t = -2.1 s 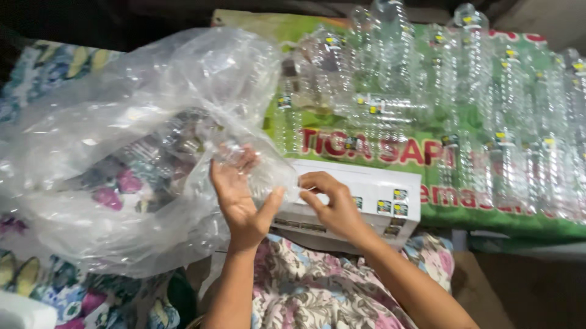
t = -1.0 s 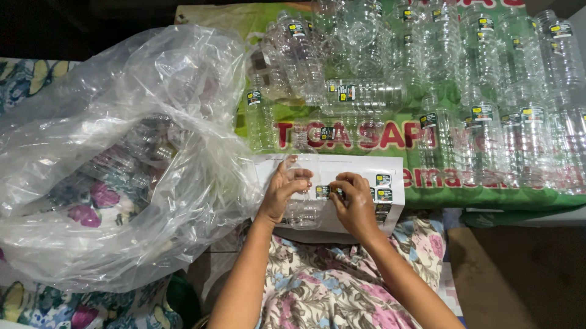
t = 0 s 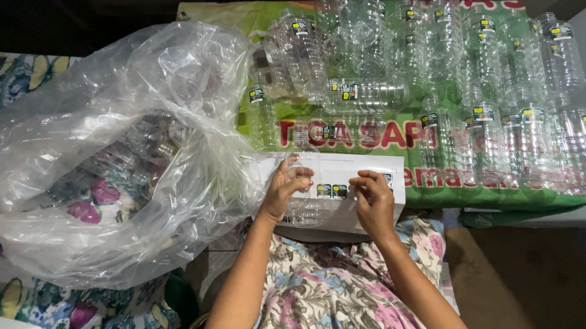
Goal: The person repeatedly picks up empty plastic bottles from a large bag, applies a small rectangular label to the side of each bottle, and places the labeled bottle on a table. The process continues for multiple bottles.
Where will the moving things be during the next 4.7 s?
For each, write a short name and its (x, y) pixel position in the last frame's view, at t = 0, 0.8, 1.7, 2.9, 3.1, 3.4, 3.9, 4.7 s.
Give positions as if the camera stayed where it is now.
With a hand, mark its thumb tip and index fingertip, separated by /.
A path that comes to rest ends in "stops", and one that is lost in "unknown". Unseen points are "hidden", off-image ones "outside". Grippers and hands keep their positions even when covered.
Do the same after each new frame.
clear plastic bottle: (304, 188) (303, 187) (304, 188) (305, 187) (303, 188) (306, 189) (334, 219) (336, 218)
small black and yellow label: hidden (367, 192) (369, 193) (372, 192) (382, 183) (369, 191) (364, 190) (354, 186)
left hand: (305, 180)/(299, 154) (307, 181)/(299, 153) (308, 181)/(299, 154) (310, 180)/(299, 154) (308, 181)/(299, 155) (310, 184)/(301, 155) (322, 230)/(348, 187) (328, 228)/(348, 183)
right hand: (358, 188)/(352, 183) (368, 196)/(360, 185) (369, 194)/(361, 188) (377, 186)/(374, 182) (391, 183)/(387, 173) (373, 190)/(375, 183) (367, 191)/(361, 173) (364, 187)/(367, 173)

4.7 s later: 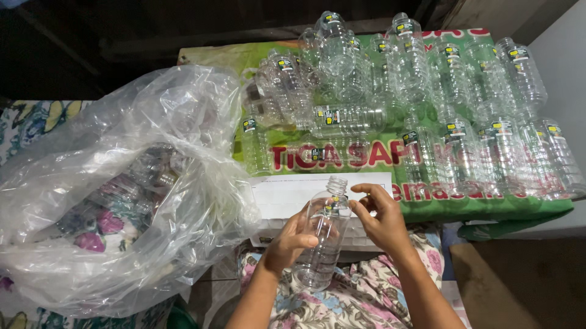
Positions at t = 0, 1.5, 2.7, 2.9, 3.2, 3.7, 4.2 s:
small black and yellow label: (337, 202) (357, 170) (356, 200) (340, 216) (329, 224) stops
left hand: (314, 243)/(333, 200) (316, 218)/(315, 189) (318, 221)/(307, 187) (316, 219)/(306, 186) stops
right hand: (350, 204)/(352, 191) (338, 219)/(359, 180) (366, 205)/(365, 203) (351, 219)/(348, 215) (340, 227)/(342, 209) (337, 228)/(339, 213) (337, 227)/(339, 213)

